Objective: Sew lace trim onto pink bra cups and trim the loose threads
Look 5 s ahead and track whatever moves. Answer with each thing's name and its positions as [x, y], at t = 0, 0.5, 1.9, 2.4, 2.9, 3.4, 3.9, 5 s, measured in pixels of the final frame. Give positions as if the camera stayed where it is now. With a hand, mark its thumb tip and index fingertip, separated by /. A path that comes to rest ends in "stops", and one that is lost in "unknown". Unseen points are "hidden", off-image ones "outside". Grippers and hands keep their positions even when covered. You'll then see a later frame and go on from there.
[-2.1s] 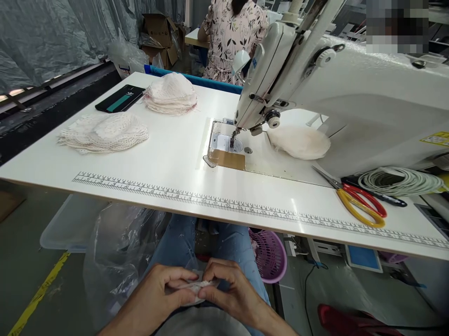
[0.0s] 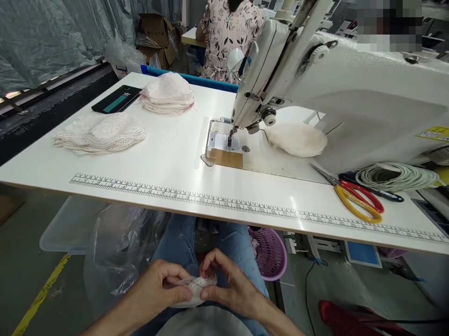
pale pink lace and mesh cup piece: [192, 290] [193, 292] [194, 290] [193, 295] [190, 296] [191, 306] [189, 302] [300, 157]
left hand: [194, 292]/[195, 296] [196, 297]/[197, 296] [195, 294]/[185, 299] [194, 295]/[181, 305] [191, 296]/[181, 304] [192, 307]/[184, 314] [194, 301]/[187, 305] [194, 265]/[205, 259]
right hand: [199, 296]/[204, 278] [194, 291]/[202, 291] [197, 287]/[206, 290] [196, 290]/[205, 293] [200, 304]/[205, 272] [204, 317]/[209, 295] [202, 312]/[205, 311] [289, 241]/[282, 231]

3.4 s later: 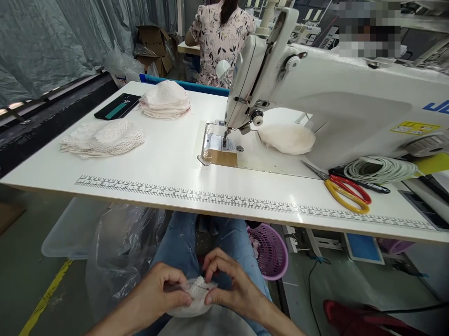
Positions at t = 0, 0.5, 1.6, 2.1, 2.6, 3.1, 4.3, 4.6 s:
pale pink lace and mesh cup piece: [192, 297] [190, 293] [288, 155] stops
pale pink lace and mesh cup piece: hidden hidden [192, 241] [212, 269] [204, 268] [212, 264] [210, 277] [214, 271]
left hand: [193, 298]/[185, 305] [195, 293]/[188, 297] [193, 257]/[203, 252] unknown
right hand: [203, 304]/[209, 286] [202, 300]/[205, 299] [278, 228]/[272, 220] [212, 258]/[214, 269] [219, 270]/[217, 270] [224, 260]/[223, 265] [266, 250]/[255, 251] [220, 281]/[217, 269]

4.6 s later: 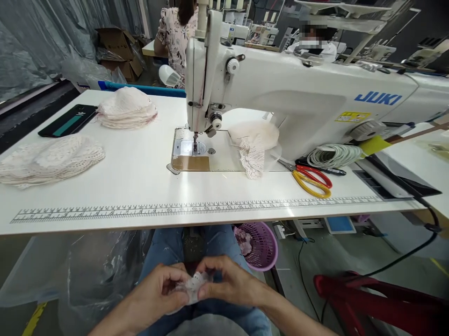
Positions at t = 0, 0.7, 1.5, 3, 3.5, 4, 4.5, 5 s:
left hand: [197, 294]/[195, 299] [197, 272]/[197, 288] [194, 278]/[196, 286] [191, 279]/[193, 291] [191, 280]/[191, 291] [191, 280]/[191, 290] [191, 280]/[190, 291] [191, 275]/[190, 288]
right hand: [196, 298]/[196, 282] [200, 274]/[194, 281] [191, 306]/[200, 292] [194, 280]/[194, 277] [192, 283]/[194, 279] [197, 280]/[194, 290] [194, 277]/[196, 280] [192, 276]/[196, 276]

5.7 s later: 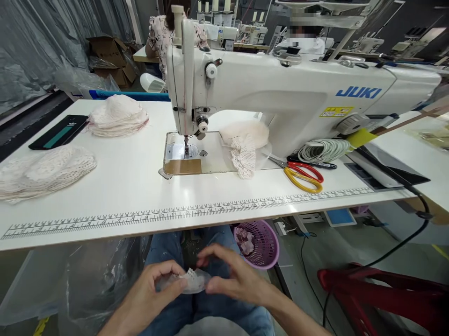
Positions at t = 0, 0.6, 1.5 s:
pale pink lace and mesh cup piece: [188, 281] [189, 276] [173, 171]
left hand: [188, 276]/[185, 289] [182, 263]/[183, 279] [190, 153]/[189, 161]
right hand: [208, 289]/[204, 265] [188, 277]/[196, 278] [198, 164]/[189, 165]

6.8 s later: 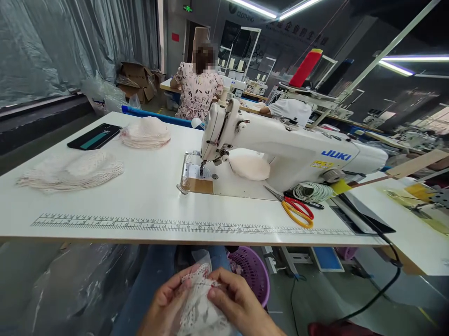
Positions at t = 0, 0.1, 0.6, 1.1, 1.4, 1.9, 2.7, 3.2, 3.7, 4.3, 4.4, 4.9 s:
pale pink lace and mesh cup piece: [199, 301] [199, 296] [204, 283] [201, 335] [196, 314] [190, 320] [182, 309] [177, 316] [178, 315] [178, 316] stops
left hand: [191, 277]/[201, 266] [187, 276]/[195, 267] [176, 295]/[179, 305] [202, 327]/outside [193, 316]/[197, 326] [193, 309]/[186, 318] [183, 308]/[176, 320] [187, 302]/[179, 319] [174, 305]/[169, 319] [176, 308]/[176, 321] [177, 305]/[176, 321] [180, 310]/[175, 328]
right hand: [208, 289]/[209, 292] [210, 287]/[213, 293] [243, 280]/[228, 264] [193, 306]/[199, 309] [197, 309]/[190, 295] [207, 296]/[204, 300] [193, 300]/[198, 310] [183, 332]/[185, 323] [189, 328]/[184, 289] [191, 316]/[192, 320] [190, 317]/[190, 317] [183, 323]/[188, 319]

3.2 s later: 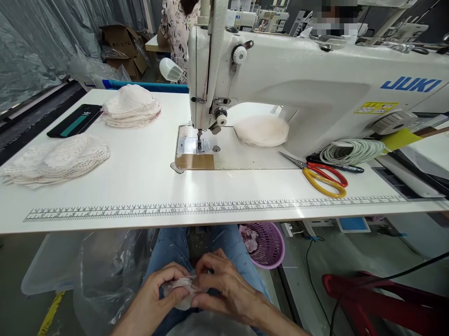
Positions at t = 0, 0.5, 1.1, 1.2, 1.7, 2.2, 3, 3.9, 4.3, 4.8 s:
pale pink lace and mesh cup piece: [183, 292] [183, 293] [182, 295] [182, 295] [183, 296] [184, 297] [184, 296] [179, 298] [179, 297] [176, 301]
left hand: [192, 281]/[186, 294] [177, 286]/[177, 294] [178, 290]/[182, 297] [179, 287]/[183, 296] [182, 291]/[183, 302] [185, 284]/[185, 299] [177, 286]/[175, 297] [176, 285]/[182, 289] [179, 286]/[185, 292] [174, 294]/[180, 294]
right hand: [188, 309]/[193, 297] [192, 308]/[189, 269] [194, 297]/[198, 297] [193, 298]/[195, 294] [188, 301]/[194, 296] [190, 305]/[194, 296] [200, 285]/[202, 293] [187, 298]/[192, 293] [186, 300]/[194, 293] [190, 312]/[194, 303]

